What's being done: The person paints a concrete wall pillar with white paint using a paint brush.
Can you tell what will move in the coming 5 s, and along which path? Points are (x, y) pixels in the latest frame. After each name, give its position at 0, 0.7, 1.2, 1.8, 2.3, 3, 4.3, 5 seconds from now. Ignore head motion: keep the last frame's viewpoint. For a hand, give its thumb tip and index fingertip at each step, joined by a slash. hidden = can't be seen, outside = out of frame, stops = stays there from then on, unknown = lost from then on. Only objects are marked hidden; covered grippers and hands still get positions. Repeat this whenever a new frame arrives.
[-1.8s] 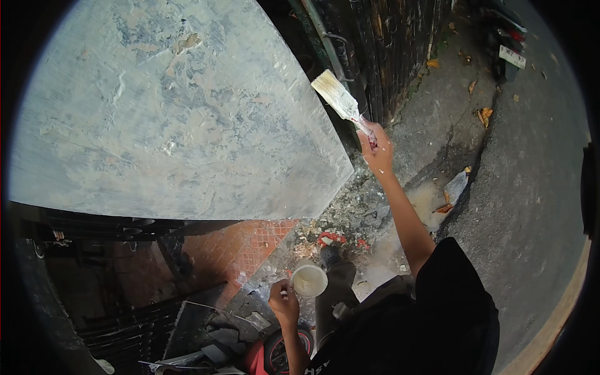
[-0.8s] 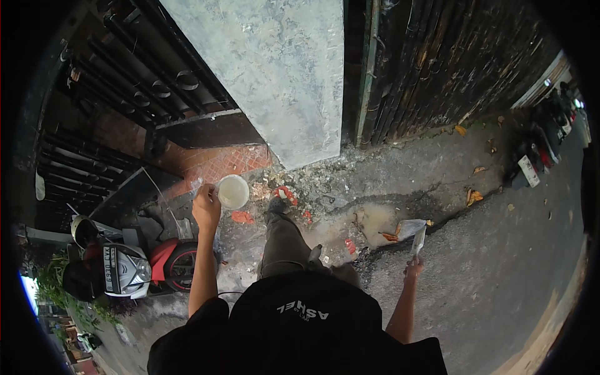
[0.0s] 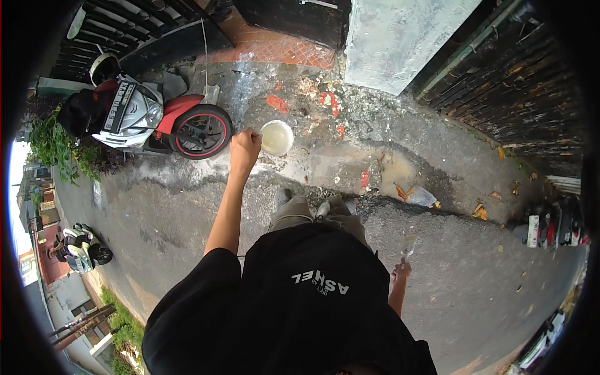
paint-covered flat brush: (408, 249) (399, 216) (384, 199) (375, 207) (368, 200) (341, 176) (325, 183) (346, 199)
small white paint cup: (276, 138) (194, 197) (196, 186) (243, 167) (276, 178) (282, 161) (297, 156) (346, 190)
left hand: (256, 137)/(253, 138) (186, 201)/(182, 202) (191, 188)/(183, 188) (235, 170)/(232, 175) (266, 179)/(265, 182) (269, 160)/(266, 160) (280, 151)/(278, 154) (328, 183)/(329, 183)
right hand: (403, 257)/(400, 259) (394, 228)/(394, 228) (381, 214)/(381, 213) (370, 228)/(376, 222) (357, 227)/(360, 218) (336, 197)/(334, 195) (340, 217)/(336, 217) (349, 210)/(357, 217)

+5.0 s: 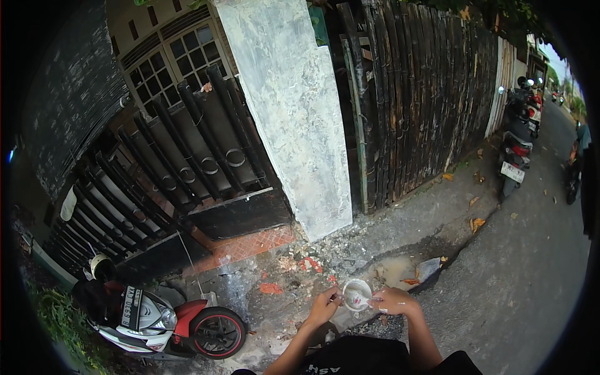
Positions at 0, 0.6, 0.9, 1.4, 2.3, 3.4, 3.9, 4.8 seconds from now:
paint-covered flat brush: (361, 299) (353, 217) (330, 192) (321, 171) (250, 5) (240, 14) (251, 11) (267, 48)
small white paint cup: (356, 294) (340, 213) (313, 190) (276, 211) (271, 216) (266, 216) (265, 217) (276, 194)
left hand: (341, 299)/(342, 299) (326, 219)/(328, 217) (303, 192)/(303, 193) (268, 213)/(268, 214) (260, 218)/(261, 219) (256, 219)/(258, 220) (254, 220)/(256, 220) (265, 195)/(265, 198)
right hand: (367, 303)/(378, 305) (368, 234)/(369, 240) (339, 207)/(336, 213) (322, 188)/(319, 192) (256, 14)/(265, 11) (249, 18)/(257, 18) (258, 17)/(271, 15) (277, 50)/(284, 47)

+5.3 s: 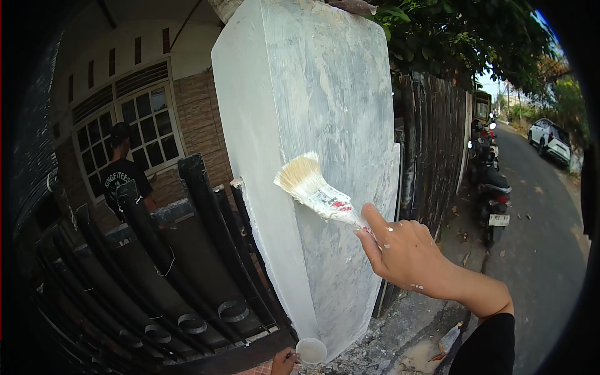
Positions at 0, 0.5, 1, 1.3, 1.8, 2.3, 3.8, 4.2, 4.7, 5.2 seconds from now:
paint-covered flat brush: (330, 203) (350, 122) (391, 136) (334, 218) (356, 307) (387, 114) (363, 234) (372, 306) (385, 234) (377, 240)
small white paint cup: (311, 352) (299, 358) (293, 360) (288, 366) (281, 363) (278, 364) (323, 359) (318, 356) (311, 362) (314, 361)
left hand: (295, 354)/(296, 357) (283, 358)/(284, 361) (282, 362)/(280, 363) (276, 368)/(275, 368) (267, 367)/(267, 368) (265, 367)/(265, 368) (310, 364)/(310, 366) (306, 362)/(304, 364) (298, 367)/(298, 370) (302, 366)/(302, 368)
right hand: (368, 230)/(371, 211) (385, 152)/(395, 151) (419, 182)/(427, 183) (356, 253)/(364, 241) (372, 326)/(381, 315) (400, 128)/(408, 130) (381, 260)/(383, 254) (384, 316)/(387, 311) (408, 242)/(408, 236) (393, 259)/(394, 256)

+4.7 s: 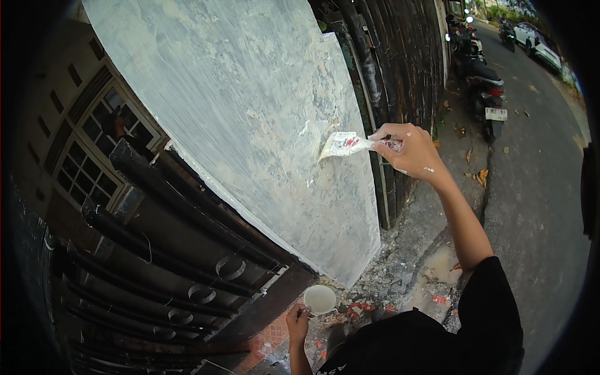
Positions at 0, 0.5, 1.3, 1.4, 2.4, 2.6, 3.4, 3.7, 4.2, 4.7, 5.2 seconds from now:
paint-covered flat brush: (349, 143) (347, 152) (362, 258) (360, 260) (389, 247) (390, 235) (370, 135) (375, 148) (370, 142) (359, 145) (350, 169)
small white paint cup: (320, 300) (322, 298) (349, 261) (349, 263) (352, 247) (358, 240) (338, 277) (333, 286) (335, 288) (341, 287) (342, 289)
left hand: (308, 309)/(309, 311) (310, 306)/(311, 309) (338, 272)/(338, 273) (339, 272)/(338, 273) (340, 259)/(343, 258) (345, 250)/(348, 250) (328, 286)/(331, 288) (321, 298)/(322, 299) (324, 304)/(325, 303) (329, 303)/(330, 301) (330, 303)/(332, 302)
right hand: (380, 148)/(380, 140) (371, 171)/(373, 167) (384, 253)/(383, 248) (382, 256)/(380, 251) (418, 254)/(414, 250) (419, 244)/(414, 241) (391, 170)/(394, 163) (396, 182)/(394, 172) (388, 176)/(392, 168) (377, 174)/(380, 163) (375, 195)/(377, 186)

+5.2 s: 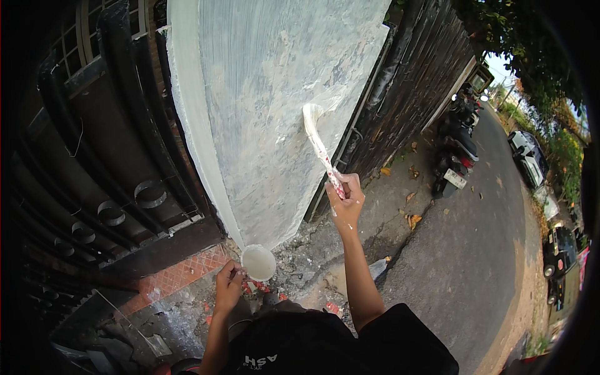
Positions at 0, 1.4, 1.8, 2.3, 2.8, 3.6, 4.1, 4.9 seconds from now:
paint-covered flat brush: (320, 148) (386, 94) (321, 162) (400, 64) (323, 183) (330, 90) (338, 94) (372, 60)
right hand: (332, 184)/(337, 176) (397, 142)/(404, 132) (331, 194)/(334, 186) (403, 116)/(412, 103) (335, 210)/(336, 201) (348, 141)/(353, 126) (346, 133)/(347, 128) (382, 112)/(377, 116)

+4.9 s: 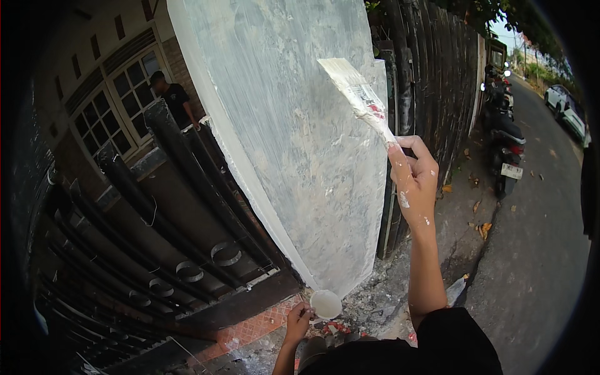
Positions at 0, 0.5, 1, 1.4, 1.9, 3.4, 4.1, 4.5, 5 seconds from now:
paint-covered flat brush: (368, 106) (341, 208) (384, 110) (398, 98) (385, 217) (367, 233) (362, 266) (346, 294) (370, 262)
small white paint cup: (325, 304) (322, 304) (329, 307) (332, 305) (334, 306) (316, 302) (322, 294) (340, 291) (330, 284)
left hand: (312, 310)/(313, 312) (311, 309)/(312, 312) (314, 313)/(316, 315) (318, 310)/(319, 312) (321, 311)/(321, 314) (301, 307)/(303, 309) (309, 299)/(310, 302) (324, 298)/(325, 298) (317, 292)/(318, 293)
right hand: (391, 147)/(391, 150) (362, 230)/(369, 227) (400, 135)/(403, 135) (414, 128)/(415, 129) (396, 233)/(400, 230) (369, 255)/(373, 257) (384, 274)/(386, 274) (356, 297)/(361, 290) (388, 276)/(388, 274)

